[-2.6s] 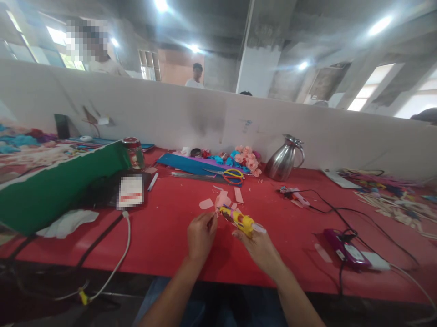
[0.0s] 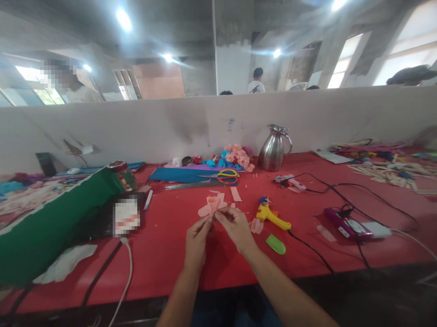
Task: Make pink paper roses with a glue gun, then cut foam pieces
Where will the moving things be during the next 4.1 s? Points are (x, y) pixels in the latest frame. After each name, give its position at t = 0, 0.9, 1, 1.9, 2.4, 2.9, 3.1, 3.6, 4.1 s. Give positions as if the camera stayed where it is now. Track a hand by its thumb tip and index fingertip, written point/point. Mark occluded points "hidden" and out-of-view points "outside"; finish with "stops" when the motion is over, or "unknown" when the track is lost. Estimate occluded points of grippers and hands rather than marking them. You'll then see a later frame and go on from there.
left hand: (212, 220)/(215, 227) (214, 221)/(216, 216) stops
right hand: (216, 214)/(214, 215) (216, 220)/(215, 214) (217, 219)/(216, 215) (217, 220)/(217, 222) (217, 221)/(217, 223) (218, 221)/(216, 223) (218, 221)/(217, 223) (219, 224)/(216, 222) (219, 218)/(218, 219)

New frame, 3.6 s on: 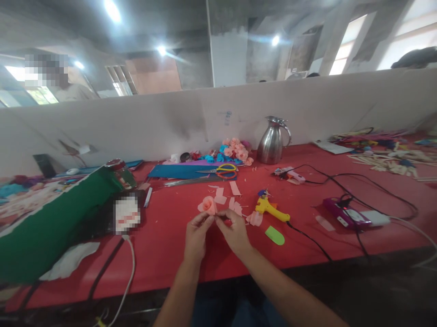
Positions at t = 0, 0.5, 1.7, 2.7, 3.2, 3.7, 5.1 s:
yellow hot glue gun: (266, 206) (266, 206) (266, 206) (266, 206) (266, 206) (266, 206) (241, 216)
right hand: (217, 218)/(215, 217) (217, 212)/(216, 213) (214, 219)/(215, 220) (217, 217)/(215, 215) (217, 213)/(217, 220) (228, 212)/(229, 215) (233, 224)/(229, 219)

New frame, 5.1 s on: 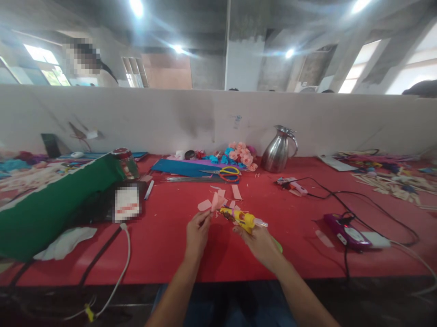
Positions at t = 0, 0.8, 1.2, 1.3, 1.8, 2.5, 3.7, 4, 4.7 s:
yellow hot glue gun: (243, 219) (242, 218) (242, 218) (242, 219) (243, 219) (254, 217) (264, 213) (251, 217) (254, 212)
right hand: (234, 226)/(230, 221) (234, 224)/(231, 222) (234, 225)/(231, 221) (234, 226)/(232, 222) (234, 226)/(232, 221) (246, 220)/(245, 235) (259, 222)/(251, 223) (245, 227)/(241, 235) (251, 220)/(248, 227)

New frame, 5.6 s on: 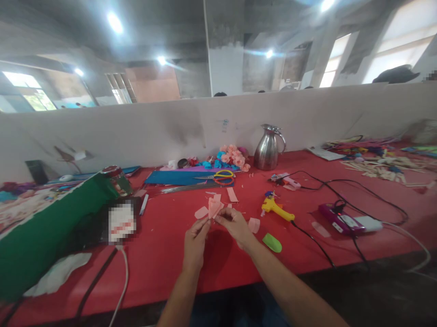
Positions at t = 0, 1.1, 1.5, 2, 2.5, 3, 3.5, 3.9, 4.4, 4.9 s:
pink paper rose: (214, 209) (217, 209) (211, 215) (206, 214) (206, 211) (223, 216) (216, 227) (213, 228) (215, 232) (208, 226)
left hand: (211, 223)/(213, 219) (214, 224)/(215, 220) (211, 224)/(212, 223) (212, 224)/(215, 220) (208, 224)/(209, 220) (216, 229)/(219, 222) (222, 232)/(218, 219) (219, 231)/(218, 220) (219, 232)/(221, 223) (212, 228)/(212, 221)
right hand: (215, 218)/(218, 219) (218, 218)/(219, 219) (227, 223)/(223, 226) (233, 226)/(232, 235) (225, 219)/(223, 222) (218, 223)/(217, 222) (221, 228)/(216, 226) (220, 229)/(214, 228) (219, 228)/(212, 232) (218, 229)/(211, 224)

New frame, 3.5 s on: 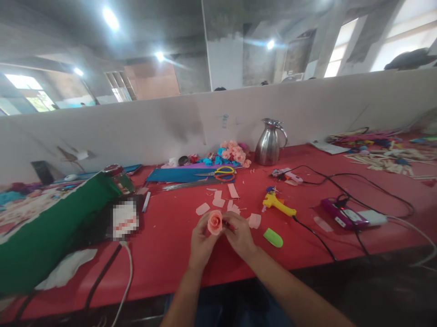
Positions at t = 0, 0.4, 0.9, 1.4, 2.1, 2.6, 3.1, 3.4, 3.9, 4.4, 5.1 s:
left hand: (222, 228)/(217, 214) (218, 227)/(218, 216) (218, 228)/(220, 219) (211, 224)/(211, 217) (207, 223)/(206, 217) (208, 223)/(208, 218) stops
right hand: (220, 224)/(216, 222) (220, 225)/(213, 224) (219, 224)/(212, 228) (218, 224)/(211, 220) (217, 220)/(216, 224) (218, 220)/(218, 219) (219, 216)/(216, 219) (219, 215)/(215, 218) (222, 215)/(218, 211) (219, 219)/(215, 217) (220, 217)/(218, 226)

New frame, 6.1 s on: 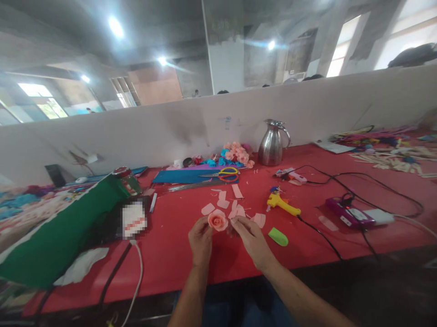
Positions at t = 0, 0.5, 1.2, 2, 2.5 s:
pink paper rose: (218, 221) (217, 218) (222, 218) (212, 215) (205, 211)
right hand: (233, 220)/(231, 233) (229, 222)/(228, 227) (229, 210)/(231, 217) (235, 211)/(235, 221) (230, 230)/(232, 242)

